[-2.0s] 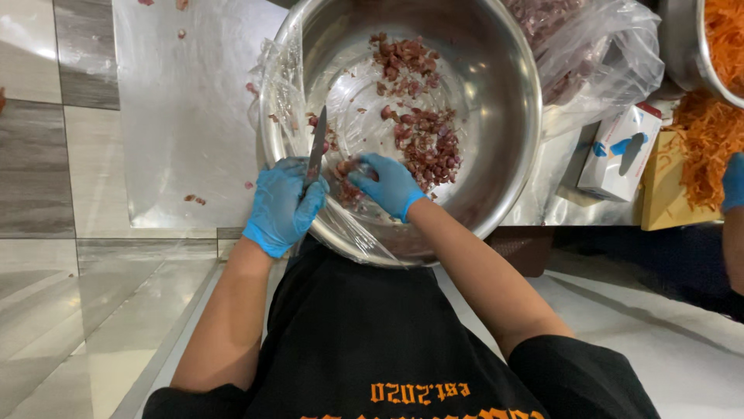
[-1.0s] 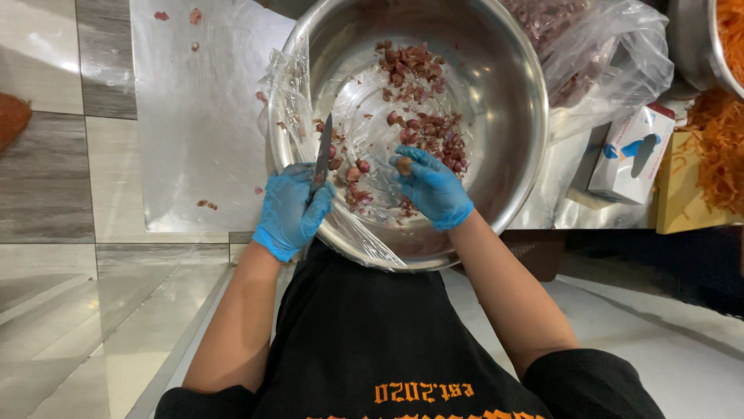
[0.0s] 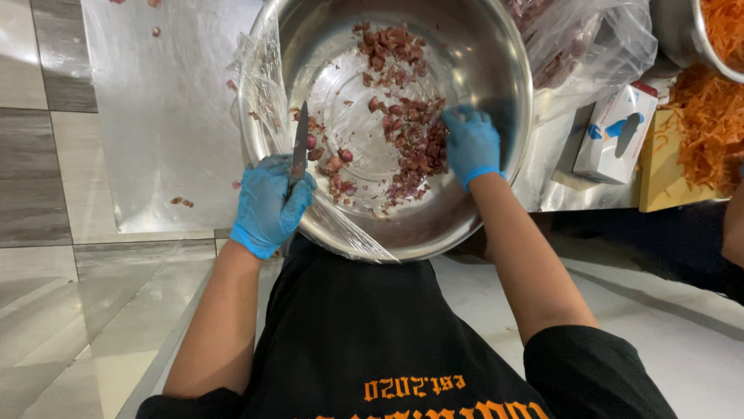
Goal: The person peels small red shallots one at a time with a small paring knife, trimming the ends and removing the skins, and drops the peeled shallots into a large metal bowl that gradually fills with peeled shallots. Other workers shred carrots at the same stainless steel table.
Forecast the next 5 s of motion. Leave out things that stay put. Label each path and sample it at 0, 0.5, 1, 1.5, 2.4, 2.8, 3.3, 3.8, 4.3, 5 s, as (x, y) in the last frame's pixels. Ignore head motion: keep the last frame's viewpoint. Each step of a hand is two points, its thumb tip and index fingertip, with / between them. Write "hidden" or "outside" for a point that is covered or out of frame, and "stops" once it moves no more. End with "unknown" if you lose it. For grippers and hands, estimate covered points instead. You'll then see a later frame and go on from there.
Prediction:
handful of purple shallot skins: (414, 169) (374, 191) (375, 190) (375, 190) (375, 190) (381, 199) (400, 187) stops
right hand: (449, 139)/(443, 119) (394, 199)/(385, 185) (428, 166)/(430, 143) (424, 149)/(421, 137) (381, 155)/(366, 150) (355, 217)/(351, 213) (441, 163)/(439, 146) (424, 180)/(419, 173) (405, 173)/(404, 163) (424, 154)/(426, 145)

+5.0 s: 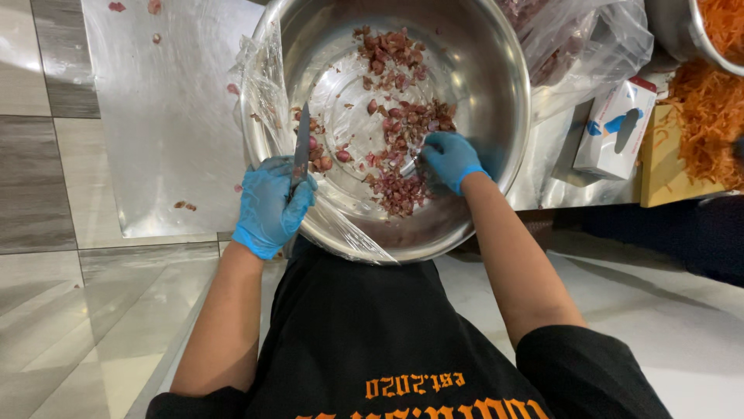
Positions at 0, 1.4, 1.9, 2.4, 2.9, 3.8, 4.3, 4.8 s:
handful of purple shallot skins: (399, 191) (397, 223) (584, 33) hidden hidden hidden hidden hidden
handful of reddish-brown shallot skins: (392, 56) (392, 56) (392, 56) (392, 56) (392, 56) (454, 104) (447, 146) (429, 225)
right hand: (425, 154)/(426, 145) (387, 224)/(389, 225) outside (448, 149)/(451, 142) (391, 199)/(390, 193) (455, 119)/(452, 117) (440, 166)/(436, 125) (418, 226)/(426, 225)

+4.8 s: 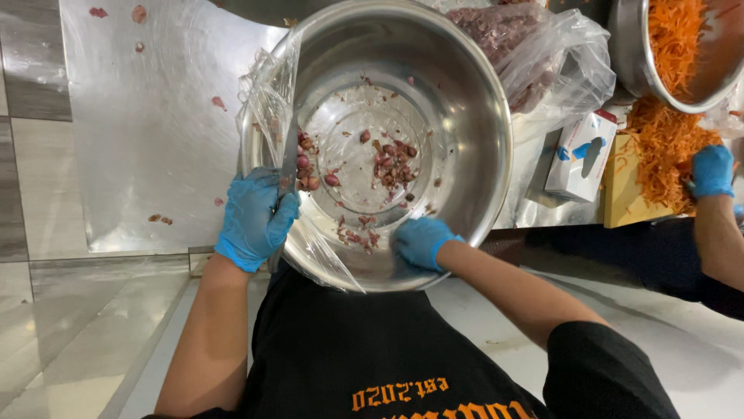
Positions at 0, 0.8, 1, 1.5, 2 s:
handful of reddish-brown shallot skins: (408, 242) (551, 73) (531, 79) hidden hidden
right hand: (398, 242)/(405, 242) (572, 48)/(564, 66) (567, 48)/(563, 47) (471, 143)/(467, 127) (397, 208)/(395, 198)

